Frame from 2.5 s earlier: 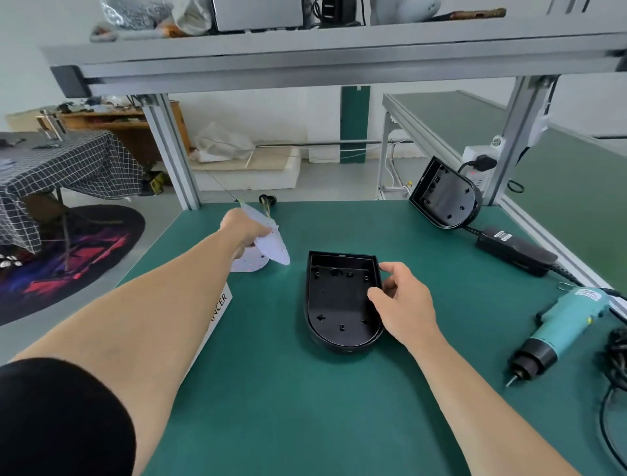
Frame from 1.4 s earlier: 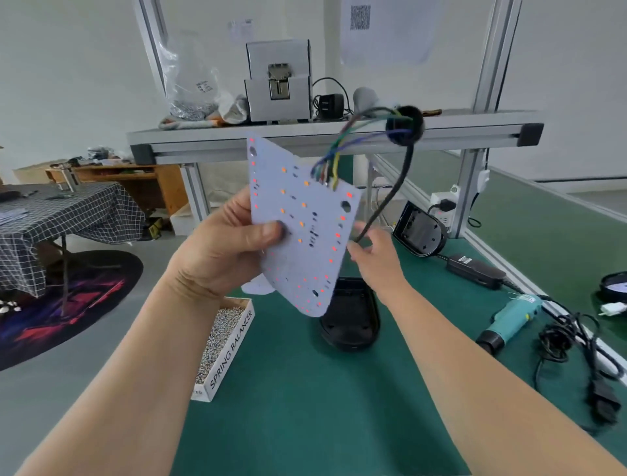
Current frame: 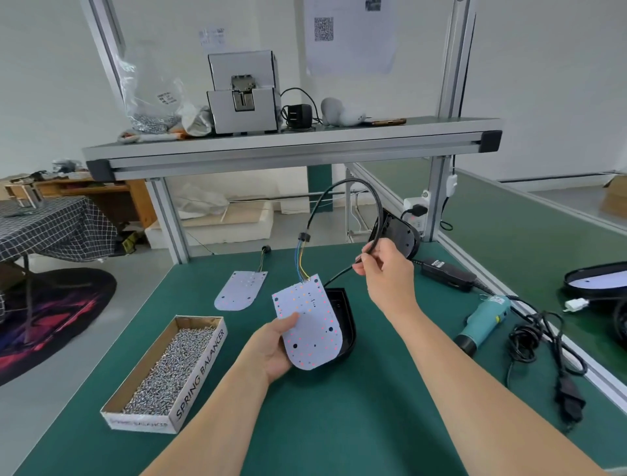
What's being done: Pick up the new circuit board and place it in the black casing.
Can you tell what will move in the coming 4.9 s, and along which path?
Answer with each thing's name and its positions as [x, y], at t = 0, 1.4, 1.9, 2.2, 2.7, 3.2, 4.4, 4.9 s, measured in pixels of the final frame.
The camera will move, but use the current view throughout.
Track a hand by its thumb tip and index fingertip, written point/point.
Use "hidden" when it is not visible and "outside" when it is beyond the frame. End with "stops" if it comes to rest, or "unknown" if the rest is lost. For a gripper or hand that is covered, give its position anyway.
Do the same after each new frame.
white LED circuit board with cable: [308, 322] [279, 308] [263, 299] [261, 303] [283, 337] [274, 343] [292, 349] [301, 362]
black plastic casing: [341, 322] [326, 298] [307, 290] [307, 290] [334, 329] [327, 325] [341, 338] [346, 355]
left hand: [301, 319]/[309, 315] [266, 294]/[281, 279] [248, 289]/[270, 274] [246, 294]/[263, 279] [269, 322]/[287, 305] [270, 322]/[283, 302] [285, 331]/[297, 315] [300, 343]/[309, 330]
right hand: [372, 255]/[365, 256] [356, 244]/[343, 222] [359, 287]/[336, 294] [393, 317]/[388, 322] [338, 245]/[328, 228] [321, 247]/[320, 255] [328, 290]/[325, 258] [339, 299]/[343, 292]

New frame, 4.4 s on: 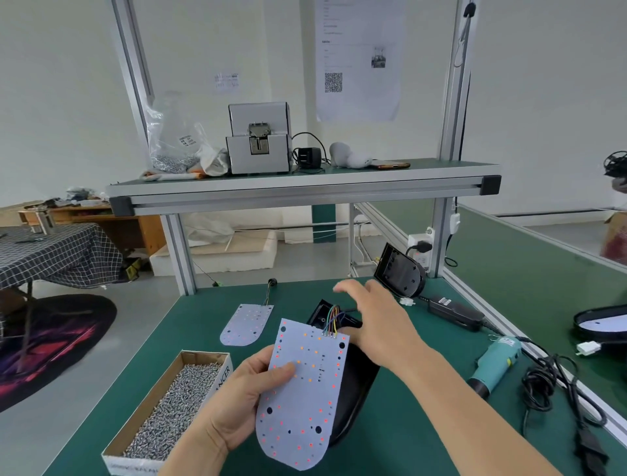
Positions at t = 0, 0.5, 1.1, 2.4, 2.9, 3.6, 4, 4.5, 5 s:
white LED circuit board with cable: [302, 391] [311, 405] [309, 403] [293, 388] [304, 383] [323, 362] [321, 379] [316, 398] [319, 401]
black plastic casing: [353, 381] [358, 399] [358, 401] [341, 376] [350, 380] [329, 414] [322, 380] [317, 398] [318, 402]
left hand: [295, 371]/[307, 354] [311, 385]/[319, 370] [307, 386]/[318, 372] [283, 369]/[300, 355] [294, 361]/[305, 356] [304, 355]/[308, 335] [300, 350]/[306, 326] [311, 362]/[301, 323] [305, 368]/[305, 339]
right hand: [337, 329]/[335, 295] [348, 337]/[353, 331] [345, 342]/[349, 336] [345, 306]/[354, 355] [378, 291]/[371, 308] [353, 329]/[365, 341] [348, 337]/[364, 345] [332, 347]/[347, 350] [346, 353]/[324, 333]

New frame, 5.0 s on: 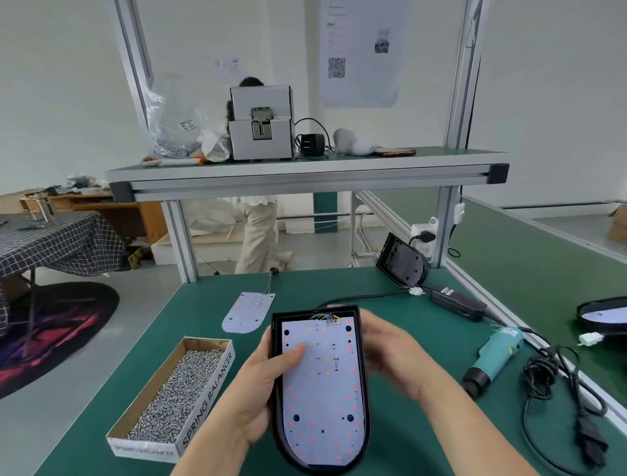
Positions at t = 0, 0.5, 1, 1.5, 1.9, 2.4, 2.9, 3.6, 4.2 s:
black plastic casing: [320, 389] [318, 399] [312, 386] [312, 390] [312, 385] [317, 377] [289, 388] [302, 398] [300, 385]
left hand: [308, 355]/[307, 326] [314, 339]/[312, 321] [307, 330]/[307, 311] [308, 335]/[302, 324] [305, 344]/[300, 323] [308, 347]/[305, 322] [246, 380]/[266, 354] [294, 345]/[301, 343] [298, 349]/[299, 353]
right hand: [349, 341]/[326, 321] [340, 363]/[333, 372] [337, 337]/[334, 330] [336, 331]/[336, 333] [334, 342]/[331, 329] [321, 358]/[312, 346] [332, 340]/[335, 348] [306, 342]/[314, 354] [320, 335]/[329, 350]

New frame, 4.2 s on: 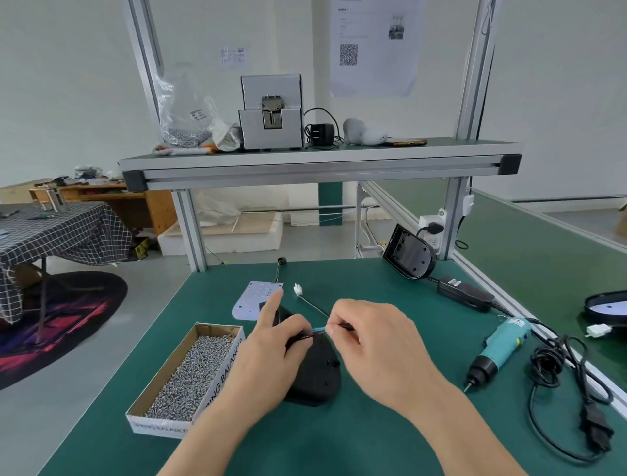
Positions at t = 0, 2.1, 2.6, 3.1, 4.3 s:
black plastic casing: [312, 368] hidden hidden [300, 359] [361, 372]
right hand: [333, 319]/[342, 333] [322, 326]/[322, 321] [320, 334]/[330, 319] [329, 340]/[330, 308] [361, 342]/[340, 322]

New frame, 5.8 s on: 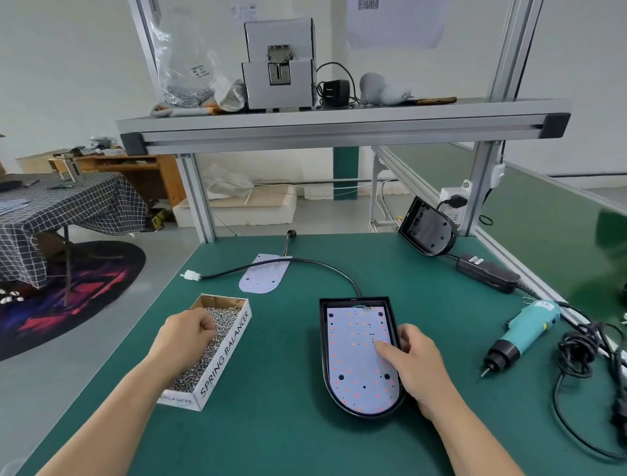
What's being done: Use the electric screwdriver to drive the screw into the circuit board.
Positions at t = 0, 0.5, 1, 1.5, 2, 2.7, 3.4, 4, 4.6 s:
teal electric screwdriver: [523, 335] [523, 335] [523, 335] [523, 335] [525, 331] [515, 294] [462, 252] stops
small silver screws: hidden [201, 308] [223, 312] hidden hidden hidden [374, 327] stops
left hand: [206, 330]/[213, 333] [204, 309]/[209, 306] [230, 303]/[232, 298] [368, 327]/[373, 328] [374, 333]/[378, 334] [374, 332]/[377, 333] [372, 334]/[375, 334] stops
right hand: [377, 347]/[388, 347] [378, 347]/[388, 347] [376, 346]/[389, 349] [371, 345]/[389, 349] [497, 317]/[553, 317] [524, 249]/[487, 252] [432, 238]/[440, 241] [430, 239]/[437, 245] [425, 239]/[433, 245]

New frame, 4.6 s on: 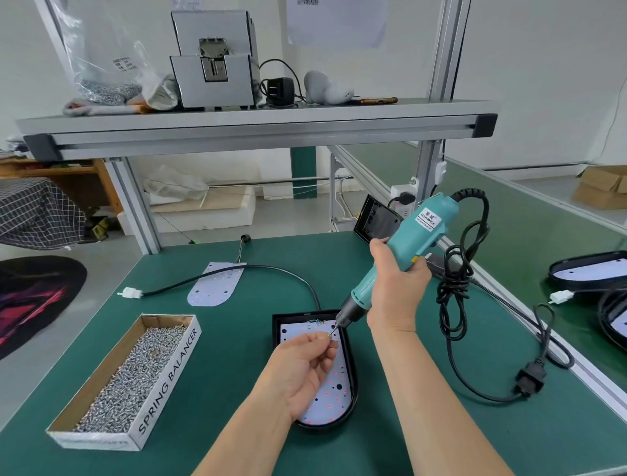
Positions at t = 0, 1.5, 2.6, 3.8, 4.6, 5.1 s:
teal electric screwdriver: [402, 255] [377, 256] [361, 256] [415, 283] [419, 284] [438, 274]
small silver screws: [330, 335] hidden hidden [312, 354] [312, 348] [315, 339]
left hand: [329, 344]/[331, 341] [322, 335]/[312, 346] [321, 337]/[313, 347] [308, 363]/[315, 352] [299, 357]/[313, 345] [306, 350]/[315, 338]
right hand: [373, 241]/[380, 246] [352, 249]/[360, 262] [338, 251]/[347, 266] [387, 255]/[393, 268] [390, 253]/[390, 269] [407, 246]/[408, 261]

